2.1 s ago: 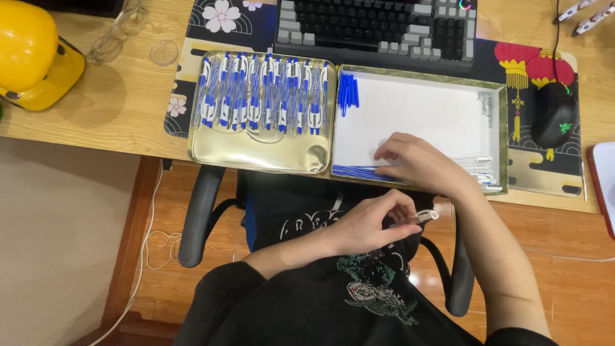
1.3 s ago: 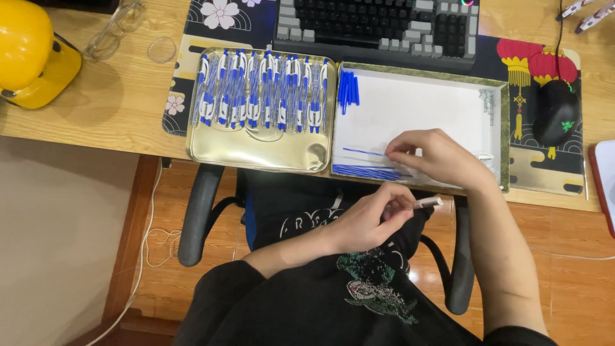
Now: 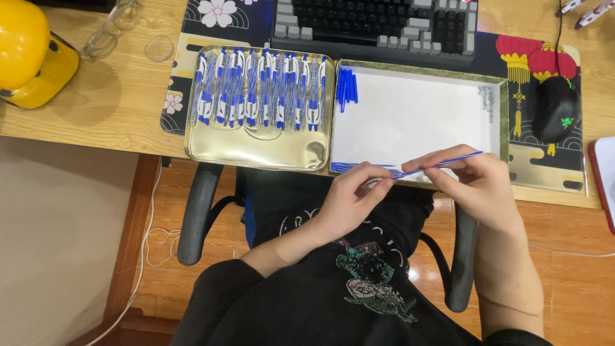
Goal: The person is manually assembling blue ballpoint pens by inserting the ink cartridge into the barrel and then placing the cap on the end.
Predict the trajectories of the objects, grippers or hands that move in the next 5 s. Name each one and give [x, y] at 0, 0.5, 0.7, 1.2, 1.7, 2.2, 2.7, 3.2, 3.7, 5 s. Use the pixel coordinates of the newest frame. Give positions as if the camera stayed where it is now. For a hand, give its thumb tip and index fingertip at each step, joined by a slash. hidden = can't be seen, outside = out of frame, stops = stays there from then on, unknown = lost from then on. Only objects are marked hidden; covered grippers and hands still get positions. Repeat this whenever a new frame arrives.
clear pen barrel with white clip: [371, 185] [376, 193] [373, 193] [376, 195] [375, 195] [375, 196] [375, 187] stops
short blue pen cap: hidden [355, 89] [355, 89] [356, 86] [363, 93] [381, 95] [410, 120] [406, 174] [407, 178] [397, 182]
left hand: [389, 182]/[392, 178] [400, 192]/[400, 185] [398, 192]/[397, 185] [401, 198]/[401, 191] [401, 196]/[402, 189] [401, 198]/[402, 191] [396, 187]/[401, 178] [391, 183]/[393, 174] [394, 186]/[396, 177] [394, 189]/[395, 178]
right hand: [425, 170]/[419, 170] [382, 118]/[366, 93] [369, 118]/[359, 97] [367, 118]/[356, 94] [377, 117]/[365, 101] [388, 115]/[383, 109] [406, 124]/[405, 102] [409, 173]/[413, 163] [412, 176]/[412, 170] [400, 186]/[396, 181]

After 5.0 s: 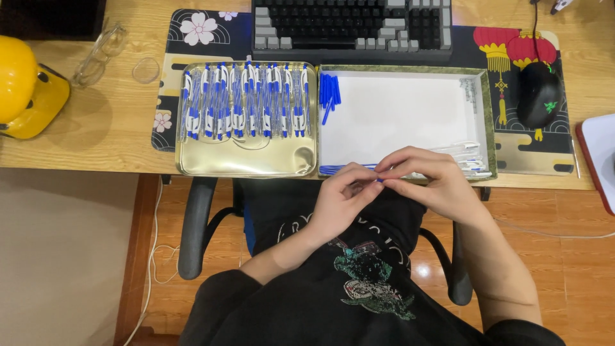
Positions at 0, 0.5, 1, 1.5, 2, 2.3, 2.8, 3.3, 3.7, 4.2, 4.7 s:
clear pen barrel with white clip: [357, 186] [358, 186] [356, 186] [356, 187] [360, 186] [345, 177] [317, 160] [260, 101] [280, 103] hidden hidden
short blue pen cap: [380, 180] [379, 180] [378, 179] [377, 180] [380, 178] [357, 170] [318, 155] [269, 86] [282, 89] hidden hidden
left hand: [380, 186]/[380, 176] [380, 186]/[380, 176] [379, 185]/[380, 177] [378, 185]/[377, 177] [380, 185]/[381, 178] [359, 175]/[350, 205] [323, 159]/[326, 184] [273, 97]/[266, 86] [284, 101]/[278, 97] [289, 123]/[288, 103] [296, 134]/[286, 110]
right hand: [384, 183]/[380, 178] [384, 183]/[378, 179] [383, 183]/[377, 181] [383, 183]/[377, 181] [391, 175]/[379, 171] [395, 174]/[385, 175] [393, 176]/[382, 176] [393, 181]/[380, 179] [393, 185]/[380, 183] [389, 186]/[378, 184] [395, 180]/[385, 176]

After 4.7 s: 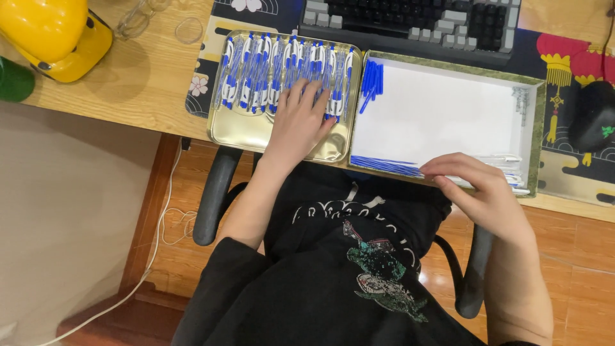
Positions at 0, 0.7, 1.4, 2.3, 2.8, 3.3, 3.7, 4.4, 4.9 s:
clear pen barrel with white clip: hidden [474, 161] [458, 151] [435, 127] [424, 115] [423, 113] [434, 140] [381, 146] [376, 152]
left hand: [332, 118]/[327, 91] [346, 122]/[343, 97] [416, 167]/[426, 138] [398, 155]/[403, 127] [395, 152]/[401, 127] [394, 152]/[401, 128] [392, 156]/[397, 122] [376, 150]/[384, 141] [367, 147]/[376, 141]
right hand: [436, 181]/[424, 175] [473, 163]/[470, 160] [470, 154]/[469, 147] [502, 120]/[507, 104] [513, 110]/[518, 120] [517, 110]/[519, 116] [518, 104]/[517, 105] [516, 109]/[514, 108] [512, 114]/[514, 117]

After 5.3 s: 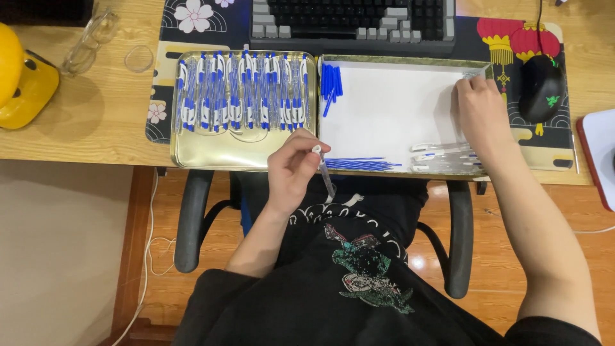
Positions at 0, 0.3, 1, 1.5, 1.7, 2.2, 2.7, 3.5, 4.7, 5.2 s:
clear pen barrel with white clip: [324, 173] [321, 171] [353, 173] [352, 175] [355, 173] [349, 166] [346, 163] [328, 152] [319, 149] [328, 155]
small metal spring: hidden hidden [389, 162] [377, 169] hidden hidden hidden hidden hidden hidden
thin blue ink refill: hidden hidden hidden hidden hidden hidden [362, 144] [380, 133] [375, 130] [405, 132]
left hand: [317, 152]/[327, 149] [319, 150]/[327, 151] [371, 174]/[375, 160] [371, 178]/[374, 164] [371, 178]/[373, 165] [365, 169]/[368, 155] [360, 166]/[363, 153] [344, 149]/[341, 143] [334, 147]/[336, 130] [347, 151]/[348, 140]
right hand: [471, 94]/[467, 96] [474, 98]/[469, 91] [396, 167]/[393, 160] [383, 173]/[377, 167] [377, 175]/[377, 165] [369, 163]/[372, 160] [379, 150]/[378, 148] [412, 128]/[405, 131] [387, 131]/[382, 127] [373, 145]/[377, 140]

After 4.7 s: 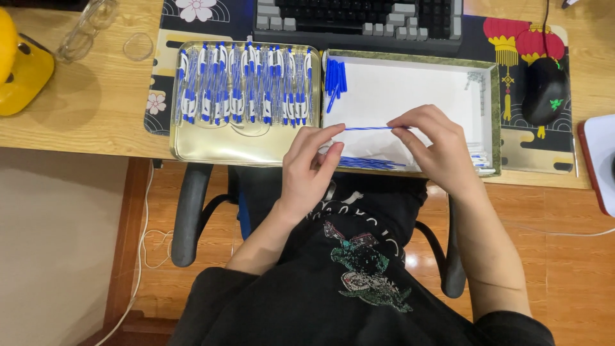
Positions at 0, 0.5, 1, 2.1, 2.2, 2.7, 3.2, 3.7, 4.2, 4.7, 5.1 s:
clear pen barrel with white clip: [325, 146] [333, 152] [337, 156] [348, 152] [349, 151] [347, 153] [343, 154] [344, 156] [346, 158] [357, 171] [353, 171]
thin blue ink refill: [382, 128] [413, 131] [403, 141] hidden hidden hidden hidden hidden hidden hidden hidden
short blue pen cap: hidden hidden hidden hidden hidden [373, 86] [387, 129] [373, 156] [377, 151] [376, 166] [366, 166]
left hand: [340, 144]/[343, 127] [353, 149]/[355, 137] [355, 152]/[355, 144] [362, 154]/[362, 142] [362, 154]/[362, 143] [360, 155]/[360, 145] [357, 151]/[362, 138] [365, 159]/[370, 150] [361, 157]/[367, 147] [375, 169]/[381, 160] [368, 175]/[366, 164]
right hand: [394, 129]/[389, 125] [380, 144]/[384, 138] [373, 147]/[371, 145] [369, 108]/[349, 83] [368, 106]/[349, 83] [385, 100]/[384, 96] [384, 134]/[375, 127] [374, 159]/[370, 154] [386, 154]/[380, 147] [383, 170]/[375, 166] [498, 87]/[487, 86]

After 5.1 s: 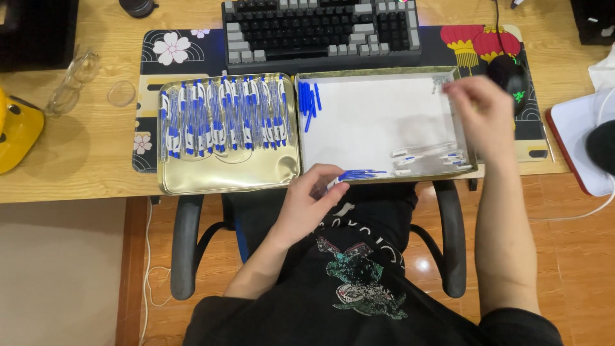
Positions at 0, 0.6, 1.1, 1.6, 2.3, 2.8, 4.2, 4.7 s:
clear pen barrel with white clip: [331, 185] [318, 190] [318, 195] [317, 200] [320, 204] [320, 202] [329, 195] [315, 198]
short blue pen cap: [342, 178] [304, 164] [303, 169] [301, 173] [307, 181] hidden [310, 161] hidden
left hand: [345, 187]/[342, 177] [306, 158]/[307, 189] [339, 192]/[326, 210] [330, 179]/[306, 193] [297, 166]/[316, 187] [312, 166]/[327, 170] [310, 158]/[324, 174] [303, 165]/[305, 194]
right hand: [454, 90]/[444, 90] [495, 82]/[513, 58] stops

